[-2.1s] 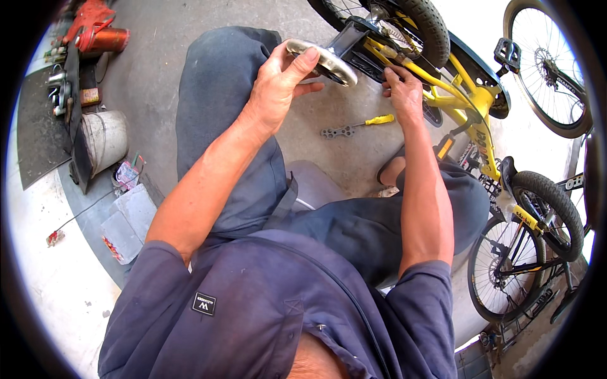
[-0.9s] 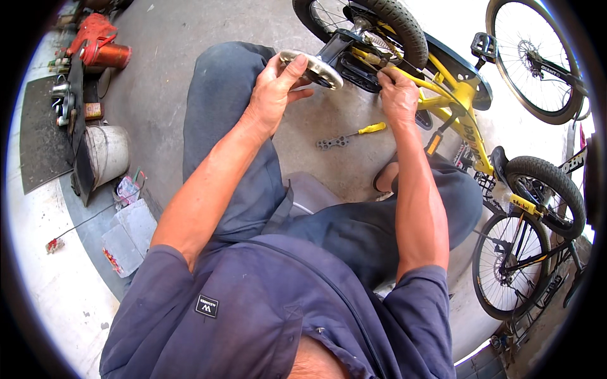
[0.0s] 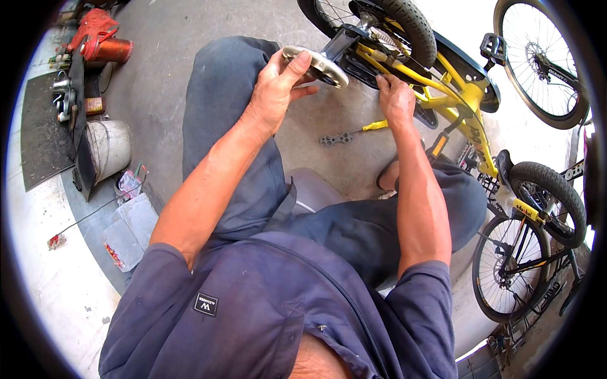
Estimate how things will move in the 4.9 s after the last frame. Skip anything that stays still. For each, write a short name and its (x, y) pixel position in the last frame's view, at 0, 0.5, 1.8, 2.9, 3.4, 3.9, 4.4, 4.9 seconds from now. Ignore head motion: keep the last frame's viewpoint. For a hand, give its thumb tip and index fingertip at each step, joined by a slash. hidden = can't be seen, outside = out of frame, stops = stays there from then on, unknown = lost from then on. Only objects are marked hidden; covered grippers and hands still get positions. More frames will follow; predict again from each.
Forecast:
small metal wrench: (377, 57) (372, 49) (379, 57) (379, 56) (379, 56) (379, 56) (368, 46) (379, 56)
right hand: (378, 77)/(383, 77) (367, 60)/(374, 58) (382, 69)/(383, 69) (383, 65)/(384, 65) (374, 74)/(378, 77) (370, 74)/(377, 84) (353, 57)/(367, 61) (382, 62)/(386, 62)

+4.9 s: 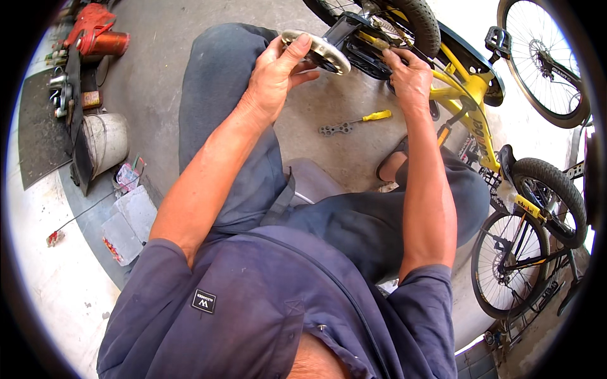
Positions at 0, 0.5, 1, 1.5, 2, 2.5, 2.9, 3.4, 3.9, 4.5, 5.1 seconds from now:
small metal wrench: (380, 45) (382, 46) (381, 47) (380, 46) (377, 44) (381, 45) (381, 47) (382, 47) (382, 48) (381, 46) (379, 26)
right hand: (384, 51)/(387, 52) (384, 59)/(388, 61) (376, 62)/(381, 67) (375, 57)/(384, 63) (361, 52)/(372, 60) (382, 59)/(384, 62) (385, 60)/(384, 63) (388, 59)/(386, 62) (378, 61)/(377, 64) (376, 58)/(379, 66) (375, 31)/(381, 38)

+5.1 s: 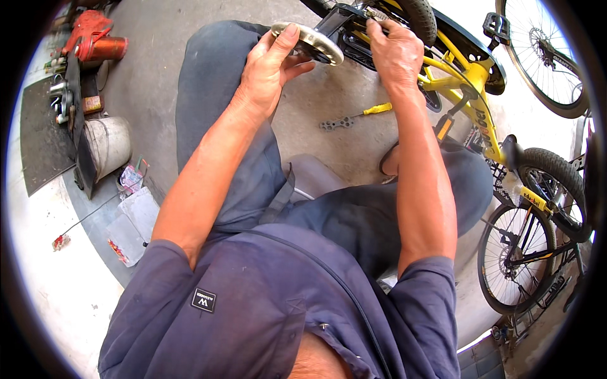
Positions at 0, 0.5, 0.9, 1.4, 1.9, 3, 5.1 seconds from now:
small metal wrench: (373, 16) (378, 37) (378, 37) (378, 37) (372, 32) (379, 37) (366, 20)
right hand: (368, 21)/(375, 28) (385, 44)/(382, 47) (376, 53)/(374, 57) (372, 50)/(371, 59) (362, 34)/(367, 37) (390, 48)/(385, 51) (355, 25)/(359, 27)

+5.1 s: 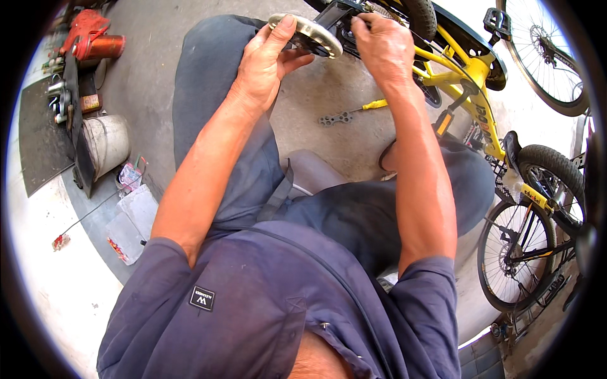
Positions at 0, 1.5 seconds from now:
small metal wrench: (365, 14) (376, 32)
right hand: (354, 19)/(358, 22) (381, 44)/(379, 45)

